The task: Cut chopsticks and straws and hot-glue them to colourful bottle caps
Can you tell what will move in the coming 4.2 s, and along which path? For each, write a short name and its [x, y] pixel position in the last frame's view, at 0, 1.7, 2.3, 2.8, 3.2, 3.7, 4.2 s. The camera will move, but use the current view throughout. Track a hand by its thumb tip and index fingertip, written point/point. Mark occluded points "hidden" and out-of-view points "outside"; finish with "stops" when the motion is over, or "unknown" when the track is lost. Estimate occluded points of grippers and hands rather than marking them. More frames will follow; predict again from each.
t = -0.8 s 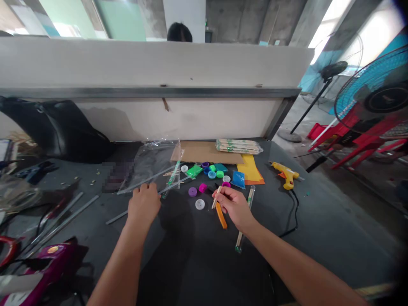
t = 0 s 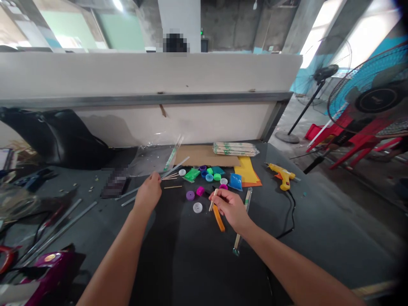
clear plastic straws: [163, 176] [183, 151] [189, 151] stops
left hand: [159, 182]/[160, 181] [188, 152]/[193, 145] [204, 173]/[204, 172] [213, 207]/[212, 209] [213, 211]/[214, 218] [210, 212]/[213, 224] [211, 213]/[213, 226]
right hand: [212, 196]/[210, 201] [214, 192]/[212, 195] [214, 193]/[212, 195] [209, 203]/[209, 201] [207, 203]/[207, 204] [204, 208]/[212, 209] [205, 209]/[207, 209]

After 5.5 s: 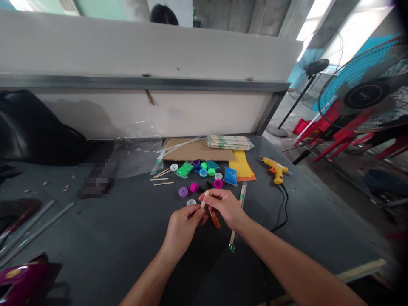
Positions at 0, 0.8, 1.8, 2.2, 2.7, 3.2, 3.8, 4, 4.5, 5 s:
short cut chopstick pieces: [204, 201] [196, 172] [195, 177] stops
pair of wooden chopsticks: [238, 214] [238, 214] [238, 214] [238, 214] [234, 220] [219, 170] [173, 170] [175, 167] [186, 155] [210, 162]
clear green-printed chopstick wrapper: [238, 218] [238, 218] [238, 218] [238, 218] [232, 223] [218, 169] [171, 169] [175, 169] [176, 186] [188, 173]
left hand: [205, 208]/[208, 211] [184, 179]/[185, 173] [179, 181]/[183, 178] [178, 176]/[181, 176] [179, 175]/[183, 175] [188, 168]/[192, 165] [158, 151]/[165, 154] [168, 156]/[175, 161] [190, 158]/[193, 168] [189, 174]/[183, 187]
right hand: [204, 196]/[201, 199] [196, 169]/[195, 170] [195, 177]/[194, 178] [213, 158]/[210, 156] [248, 204]/[245, 202] [237, 186]/[236, 187] [187, 185]/[184, 187] [187, 182]/[186, 189] [202, 157]/[199, 159] [230, 140]/[228, 146]

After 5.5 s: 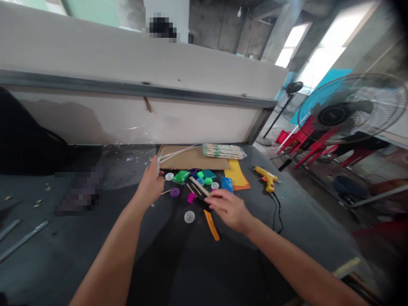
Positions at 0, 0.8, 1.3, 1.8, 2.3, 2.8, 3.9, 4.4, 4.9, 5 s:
pair of wooden chopsticks: [201, 189] [197, 200] stops
clear green-printed chopstick wrapper: [156, 189] hidden hidden [153, 212] [153, 212] hidden hidden hidden hidden hidden
magenta bottle cap: [191, 197] [191, 197] [191, 197] [191, 197] [191, 197] [189, 198] [181, 190] stops
left hand: [160, 177]/[158, 158] [167, 181]/[175, 173] [172, 183]/[178, 179] [165, 185]/[170, 182] [161, 198]/[161, 193] [159, 188]/[160, 188] [167, 182]/[166, 186] [164, 182]/[161, 189] [167, 183]/[164, 189] [167, 183]/[164, 189]
right hand: [211, 205]/[204, 202] [237, 191]/[235, 187] [262, 187]/[268, 189] unknown

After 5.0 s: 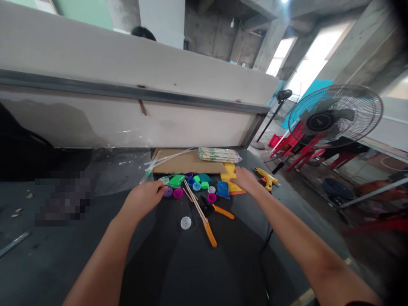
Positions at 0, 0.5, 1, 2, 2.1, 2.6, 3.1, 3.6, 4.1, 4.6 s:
green clay packet: [177, 180] [177, 180] [177, 180] [188, 191] [190, 192] [186, 188] [183, 182] stops
left hand: [165, 187]/[161, 193] [164, 186]/[161, 192] [156, 183]/[154, 190] [187, 186]/[186, 178] [191, 188]/[191, 185] [186, 184]/[188, 180] [185, 182]/[182, 186] [183, 183]/[183, 185] [180, 183]/[181, 186] [180, 189]/[180, 191]
right hand: [229, 180]/[234, 174] [219, 190]/[221, 183] [213, 183]/[213, 179] [195, 186]/[192, 185] [198, 188]/[195, 187] [193, 187]/[194, 189] [185, 186]/[186, 187] [186, 185]/[184, 187] [187, 185]/[186, 187] [193, 182]/[193, 183]

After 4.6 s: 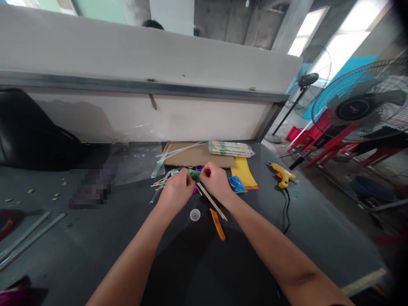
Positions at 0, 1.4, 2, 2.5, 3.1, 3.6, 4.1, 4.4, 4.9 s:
left hand: [188, 182]/[189, 184] [192, 181]/[192, 171] [192, 182]/[192, 170] [193, 181]/[195, 168] [189, 181]/[192, 169] [191, 184]/[196, 178] [190, 185]/[192, 175] [191, 186]/[194, 177] [192, 186]/[195, 180]
right hand: [201, 175]/[201, 177] [194, 174]/[194, 172] [195, 175]/[197, 174] [194, 175]/[192, 168] [196, 178]/[194, 172] [195, 186]/[189, 176] [199, 182]/[191, 176] [195, 184]/[190, 176] [198, 184]/[194, 182]

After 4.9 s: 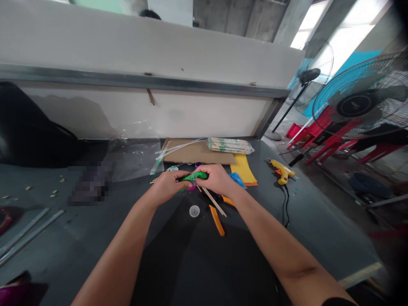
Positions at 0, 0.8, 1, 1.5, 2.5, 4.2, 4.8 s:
green clay packet: [190, 177] [187, 174] [187, 173] [180, 171] hidden [183, 168] hidden
lump of green clay: [201, 175] [202, 169] [201, 171] [208, 166] [192, 167] hidden [190, 176]
left hand: [191, 183]/[194, 177] [186, 177]/[190, 168] [187, 177]/[190, 170] [184, 174]/[182, 168] [187, 165]/[191, 165] [193, 164]/[210, 160] [185, 162]/[196, 156]
right hand: [197, 180]/[193, 178] [193, 176]/[195, 169] [194, 177]/[193, 171] [201, 169]/[201, 167] [193, 176]/[195, 165] [190, 174]/[192, 150] [187, 181]/[183, 156]

